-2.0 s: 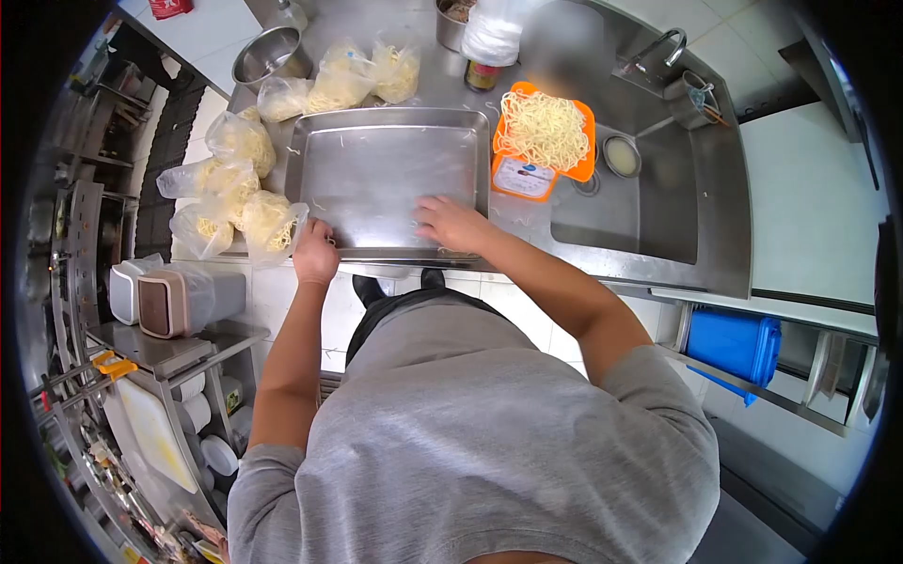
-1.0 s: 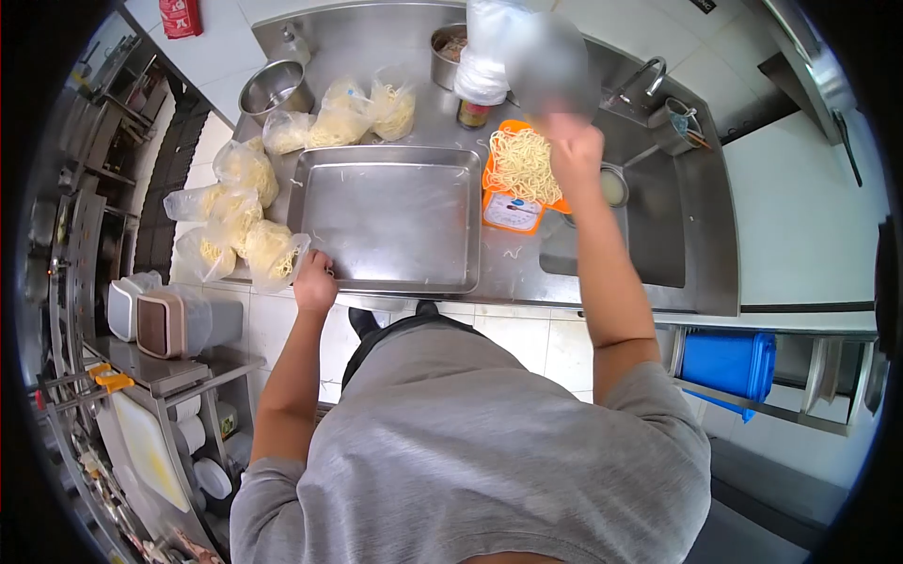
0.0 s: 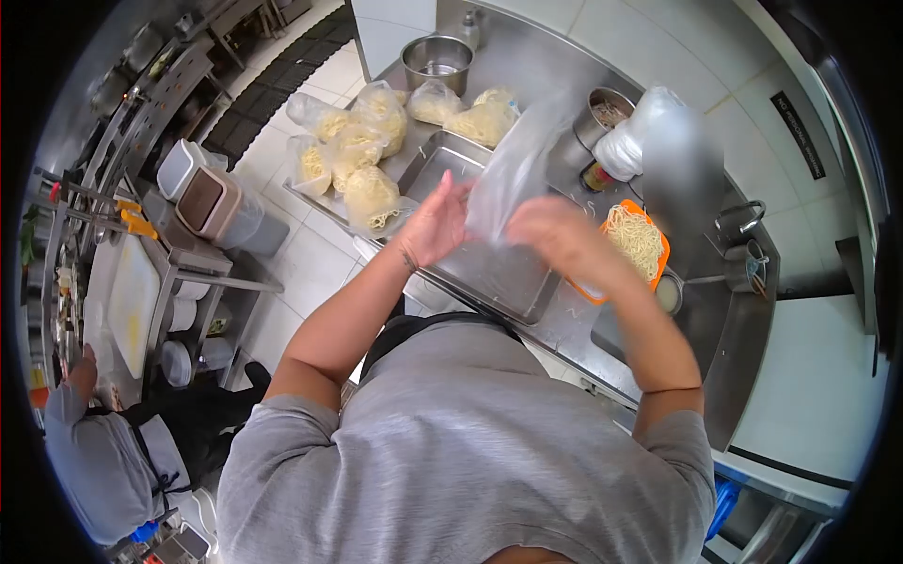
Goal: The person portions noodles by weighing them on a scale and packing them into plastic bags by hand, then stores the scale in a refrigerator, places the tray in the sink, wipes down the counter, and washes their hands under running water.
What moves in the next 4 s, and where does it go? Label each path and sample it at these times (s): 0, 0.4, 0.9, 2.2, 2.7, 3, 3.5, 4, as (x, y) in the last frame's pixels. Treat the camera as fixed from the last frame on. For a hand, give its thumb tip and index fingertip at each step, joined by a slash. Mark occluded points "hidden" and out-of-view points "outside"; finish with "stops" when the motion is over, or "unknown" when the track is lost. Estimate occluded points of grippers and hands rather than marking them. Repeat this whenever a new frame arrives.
clear plastic bag: (516, 166) (500, 209) (492, 245) (508, 228) (512, 228) (512, 228) (512, 228) (503, 226)
left hand: (473, 191)/(492, 189) (449, 251)/(468, 233) (381, 213)/(374, 213) (400, 237)/(407, 225) (377, 241)/(366, 233) (383, 248)/(376, 242) (349, 197)/(353, 204) (352, 197)/(360, 200)
right hand: (544, 229)/(523, 225) (528, 218)/(531, 204) (480, 223)/(475, 214) (497, 217)/(492, 209) (392, 219)/(401, 215) (393, 252)/(406, 254) (665, 196)/(653, 206) (544, 204)/(549, 200)

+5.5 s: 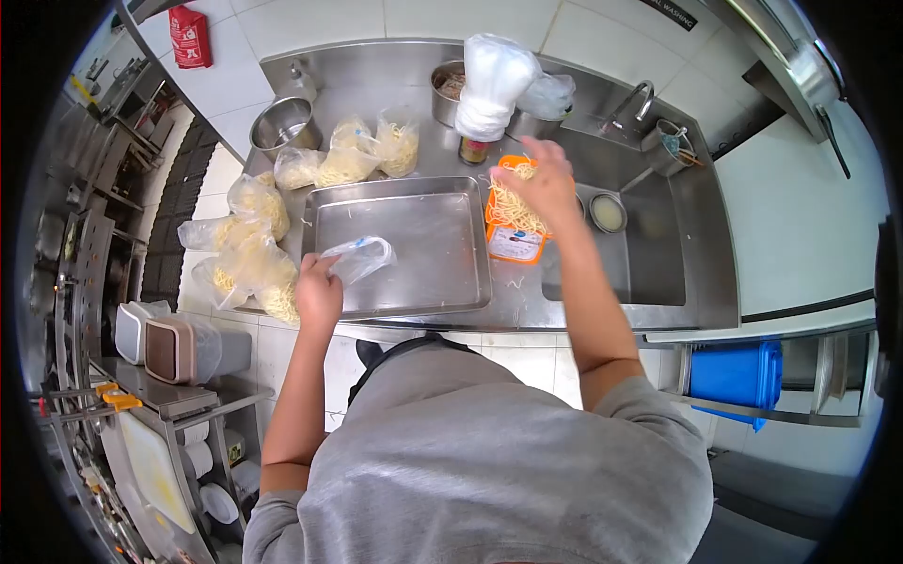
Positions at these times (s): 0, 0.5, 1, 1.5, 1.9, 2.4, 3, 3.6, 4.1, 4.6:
orange kitchen scale: (519, 214) (519, 214) (519, 214) (519, 214) (519, 214) (519, 214) (519, 214) (525, 203) (504, 204) (504, 204)
portion of yellow noodles: (516, 202) (508, 193) (505, 172) (374, 257) (378, 222) (368, 227) (354, 234) (312, 230) (292, 226) (252, 194)
clear plastic bag: (358, 259) (395, 269) (386, 264) (375, 290) (379, 262) (369, 221) (373, 227) (341, 226) (317, 219) (276, 184)
left hand: (331, 279)/(339, 258) (367, 282)/(373, 262) (357, 279)/(365, 256) (378, 281)/(385, 273) (365, 241)/(374, 222) (338, 239)/(347, 216) (335, 236)/(347, 197) (303, 244)/(313, 201) (283, 238)/(288, 197) (242, 205)/(244, 165)
right hand: (487, 186)/(515, 149) (509, 204)/(520, 174) (502, 174)/(499, 163) (372, 268)/(378, 240) (372, 246)/(377, 244) (353, 251)/(354, 245) (371, 219)/(377, 200) (475, 181)/(511, 170) (431, 200)/(443, 211) (358, 238)/(365, 236)

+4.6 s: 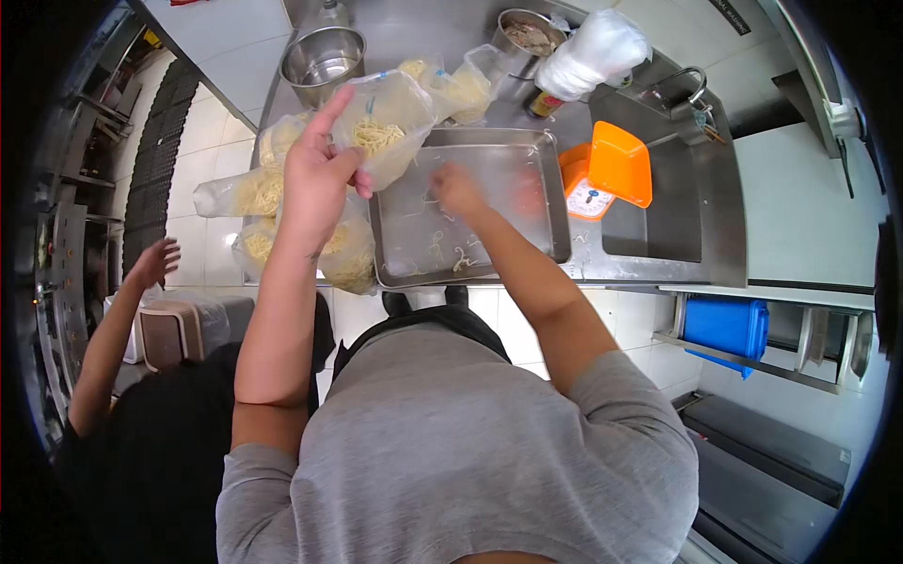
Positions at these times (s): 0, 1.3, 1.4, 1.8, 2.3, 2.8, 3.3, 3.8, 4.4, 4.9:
rectangular steel tray: (471, 206) (471, 206) (471, 206) (471, 206) (471, 206) (471, 206) (467, 205) (585, 148) (723, 211) (660, 215)
portion of yellow noodles: (377, 138) (323, 150) (323, 148) (332, 144) (338, 149) (399, 160) (308, 134) (270, 147) (451, 182) (442, 186)
clear plastic bag: (384, 127) (323, 137) (322, 136) (334, 133) (343, 134) (401, 158) (311, 122) (270, 108) (452, 174) (446, 178)
loose noodle scraps: (446, 254) (429, 254) (430, 261) (416, 264) (396, 276) (398, 98) hidden hidden hidden hidden
left hand: (358, 154)/(352, 98) (291, 163)/(282, 107) (290, 163)/(283, 106) (303, 160)/(295, 103) (316, 158)/(307, 101) (377, 173)/(376, 119) (275, 144)/(266, 86) (239, 112)/(228, 61) (416, 183)/(420, 141) (524, 157)/(526, 114)
right hand: (432, 190)/(435, 186) (420, 255)/(422, 254) (443, 240)/(447, 241) (428, 239)/(434, 231) (390, 295)/(402, 279) (419, 85)/(421, 78) (474, 285)/(468, 280) (657, 291)/(683, 273) (738, 227)/(744, 219) (661, 227)/(659, 221)

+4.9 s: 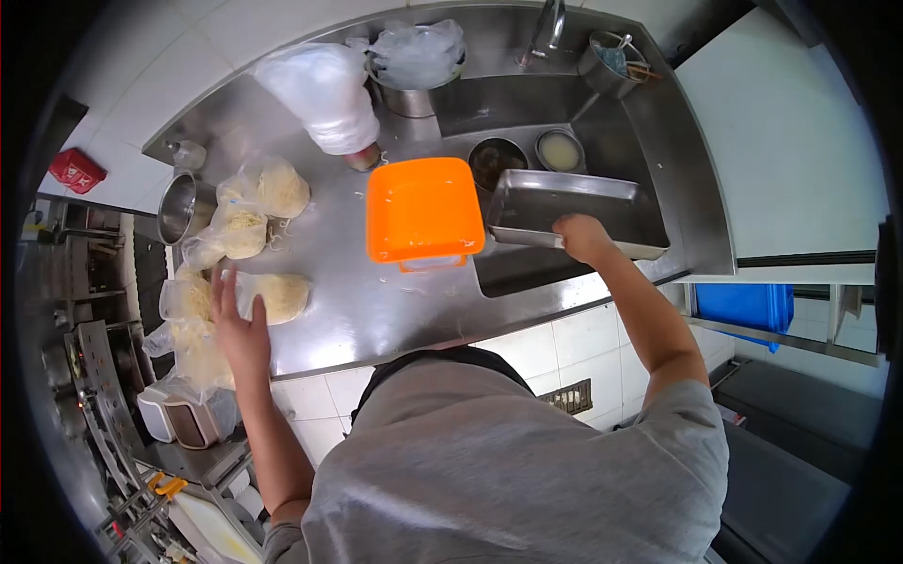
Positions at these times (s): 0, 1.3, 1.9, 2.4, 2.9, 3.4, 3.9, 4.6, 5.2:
rectangular steel tray: (578, 214) (533, 225) stops
orange kitchen scale: (425, 214) (494, 191) (490, 133) (527, 123) (526, 109) (565, 103) (535, 96) (612, 156) (705, 249)
left hand: (253, 300)/(233, 264) (475, 211)/(466, 193) (506, 150)/(495, 140) (521, 138)/(497, 124) (526, 124)/(513, 112) (537, 93)/(542, 91) (521, 70)/(504, 58) (593, 147)/(587, 150) (682, 234)/(685, 218)
right hand: (566, 241)/(561, 233) (517, 184)/(497, 181) (542, 90)/(535, 81) (515, 88)/(514, 85) (564, 116)/(551, 115) (609, 120)/(595, 115) (574, 114)/(543, 100) (646, 171)/(629, 161) (727, 284)/(732, 260)

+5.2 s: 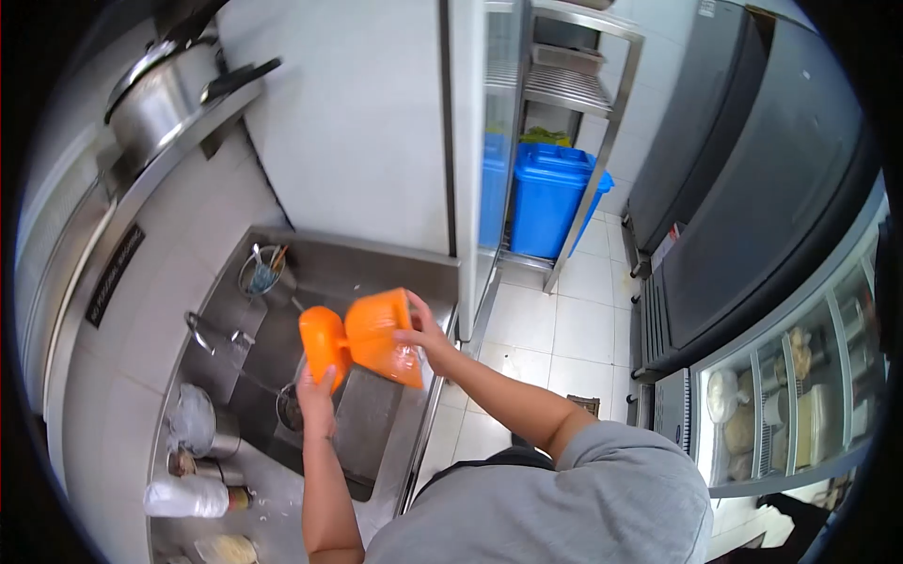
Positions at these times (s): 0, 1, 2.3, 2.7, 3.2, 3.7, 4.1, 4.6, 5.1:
orange kitchen scale: (367, 340) (646, 154) (556, 72) (556, 72) hidden hidden hidden hidden hidden
left hand: (337, 366)/(333, 351) (467, 417)/(462, 420) (537, 426)/(535, 433) (514, 483)/(506, 504) (377, 533)/(363, 562) (360, 509)/(322, 517) (350, 529)/(314, 534) (328, 476)/(293, 476) (262, 538)/(253, 553)
right hand: (399, 332)/(406, 295) (659, 179)/(647, 165) (549, 79)/(548, 73) (413, 331)/(397, 330) (388, 425)/(368, 418) (393, 449)/(381, 435) stops

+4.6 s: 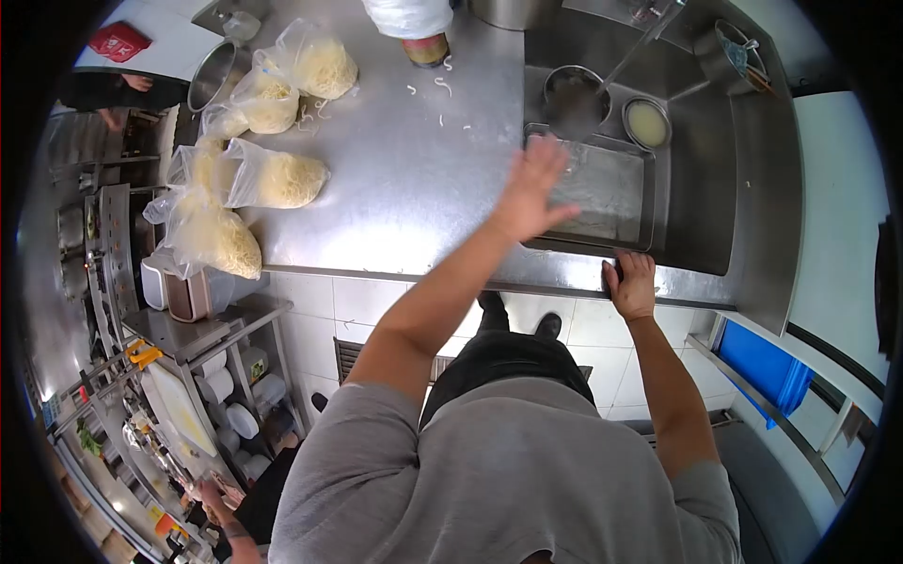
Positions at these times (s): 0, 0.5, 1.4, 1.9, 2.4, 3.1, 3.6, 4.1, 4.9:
left hand: (554, 192)/(532, 135) (373, 98)/(338, 94) (555, 129)/(529, 96) (365, 270)/(367, 208) (590, 223)/(588, 186) (459, 179)/(439, 152) (409, 162)/(400, 147) (599, 48)/(616, 75) (630, 57)/(623, 53)
right hand: (608, 264)/(618, 250) (609, 265)/(618, 250) (610, 264)/(621, 253) (610, 263)/(619, 252) (611, 265)/(621, 254) (610, 247)/(613, 236) (448, 141)/(454, 112) (623, 32)/(614, 27) (623, 38)/(626, 39)

